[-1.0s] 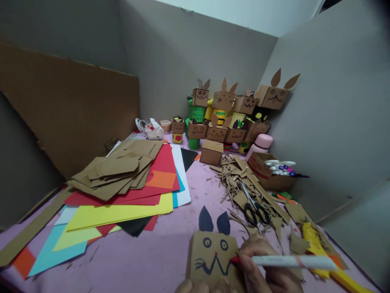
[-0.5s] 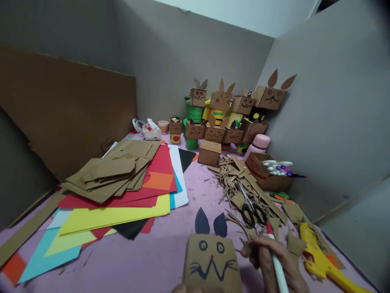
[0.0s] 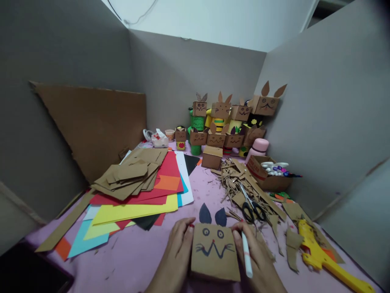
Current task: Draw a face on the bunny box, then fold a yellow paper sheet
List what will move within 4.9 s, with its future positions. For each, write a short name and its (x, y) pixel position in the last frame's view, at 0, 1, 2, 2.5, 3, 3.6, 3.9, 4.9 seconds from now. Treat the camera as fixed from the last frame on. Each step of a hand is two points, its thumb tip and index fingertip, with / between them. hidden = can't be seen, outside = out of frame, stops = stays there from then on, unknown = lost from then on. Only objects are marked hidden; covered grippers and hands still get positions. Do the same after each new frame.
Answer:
cardboard bunny box with black ears: (214, 248) (220, 264) (213, 281) stops
white marker with red tip: (246, 253) (253, 268) (278, 258) (260, 281) (263, 288) (262, 283) (262, 284) outside
left hand: (190, 225)/(194, 220) (200, 247)/(201, 219) outside outside outside outside outside outside
right hand: (236, 232)/(233, 239) (243, 244)/(236, 240) (260, 242)/(252, 250) (244, 265)/(241, 283) (245, 272)/(244, 292) (248, 266)/(245, 286) (246, 267)/(245, 290) outside/(236, 292)

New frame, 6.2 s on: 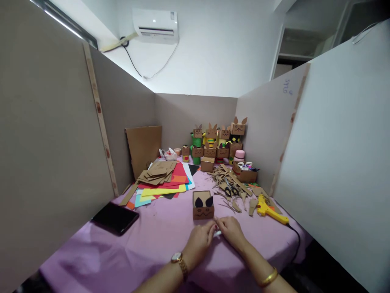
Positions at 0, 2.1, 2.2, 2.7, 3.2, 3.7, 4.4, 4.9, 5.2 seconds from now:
cardboard bunny box with black ears: (203, 206) (200, 188) (200, 187) (209, 190) (206, 193) (205, 188) (204, 180) stops
right hand: (212, 219)/(217, 232) (221, 181)/(225, 177) (217, 185)/(222, 179) (209, 192)/(220, 181) (205, 204)/(221, 186) unknown

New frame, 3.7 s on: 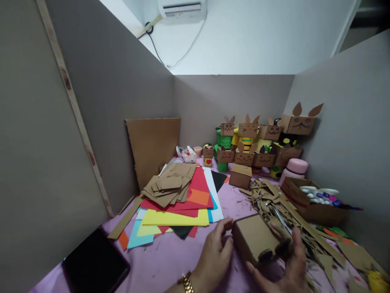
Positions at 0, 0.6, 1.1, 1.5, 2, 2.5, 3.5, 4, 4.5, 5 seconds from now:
cardboard bunny box with black ears: (254, 240) (254, 229) stops
yellow paper sheet: (175, 218) (175, 218) (175, 218) (175, 218) (175, 218) (175, 218) (175, 218) (175, 218) (200, 209) (198, 210)
left hand: (230, 238)/(234, 220) (205, 219)/(207, 204) (197, 206)/(205, 197) (197, 200)/(197, 190) (190, 201)/(195, 192) (185, 192)/(188, 194) (190, 214)/(193, 198) (194, 224)/(197, 205) (196, 214)/(202, 213) (196, 208)/(201, 205)

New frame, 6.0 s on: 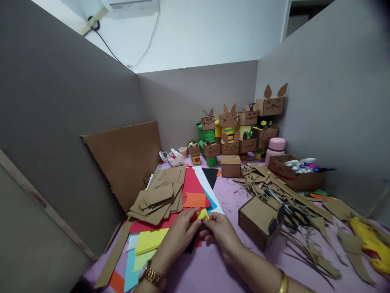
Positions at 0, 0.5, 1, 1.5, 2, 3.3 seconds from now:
yellow paper sheet: (202, 216) (201, 215) (197, 217) (196, 217) (195, 220) (202, 256)
left hand: (200, 220)/(201, 209) (201, 220)/(202, 208) (187, 224)/(196, 205) (184, 219)/(191, 204) (181, 218)/(190, 201) (192, 222)/(193, 211)
right hand: (201, 220)/(204, 222) (202, 218)/(202, 220) (198, 214)/(195, 218) (196, 215)/(193, 219) (204, 230)/(200, 228) (231, 245)/(232, 259)

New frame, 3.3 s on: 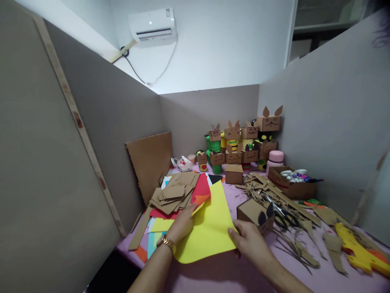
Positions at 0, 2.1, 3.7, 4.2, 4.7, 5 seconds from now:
yellow paper sheet: (207, 230) outside outside outside outside outside
left hand: (200, 214)/(200, 207) outside outside/(248, 277) outside outside/(212, 244) outside
right hand: (229, 228)/(229, 238) outside outside outside outside outside

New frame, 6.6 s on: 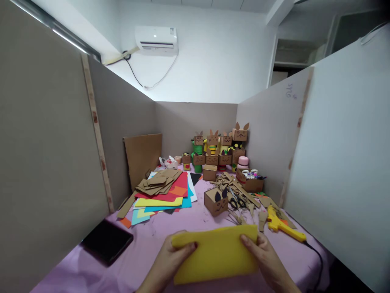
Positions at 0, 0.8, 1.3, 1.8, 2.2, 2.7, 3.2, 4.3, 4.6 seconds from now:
yellow paper sheet: (215, 254) (211, 256) (214, 240) (211, 239) (210, 262) (221, 270) (213, 267) (213, 257) (214, 255)
left hand: (198, 245)/(196, 247) (194, 252)/(197, 255) unknown
right hand: (240, 238)/(237, 237) (234, 248)/(228, 255) (241, 264)/(236, 222) (226, 274)/(209, 253) (233, 246)/(235, 234) (243, 242)/(235, 241) (235, 237)/(230, 236) (233, 238)/(233, 243) (231, 233)/(234, 244)

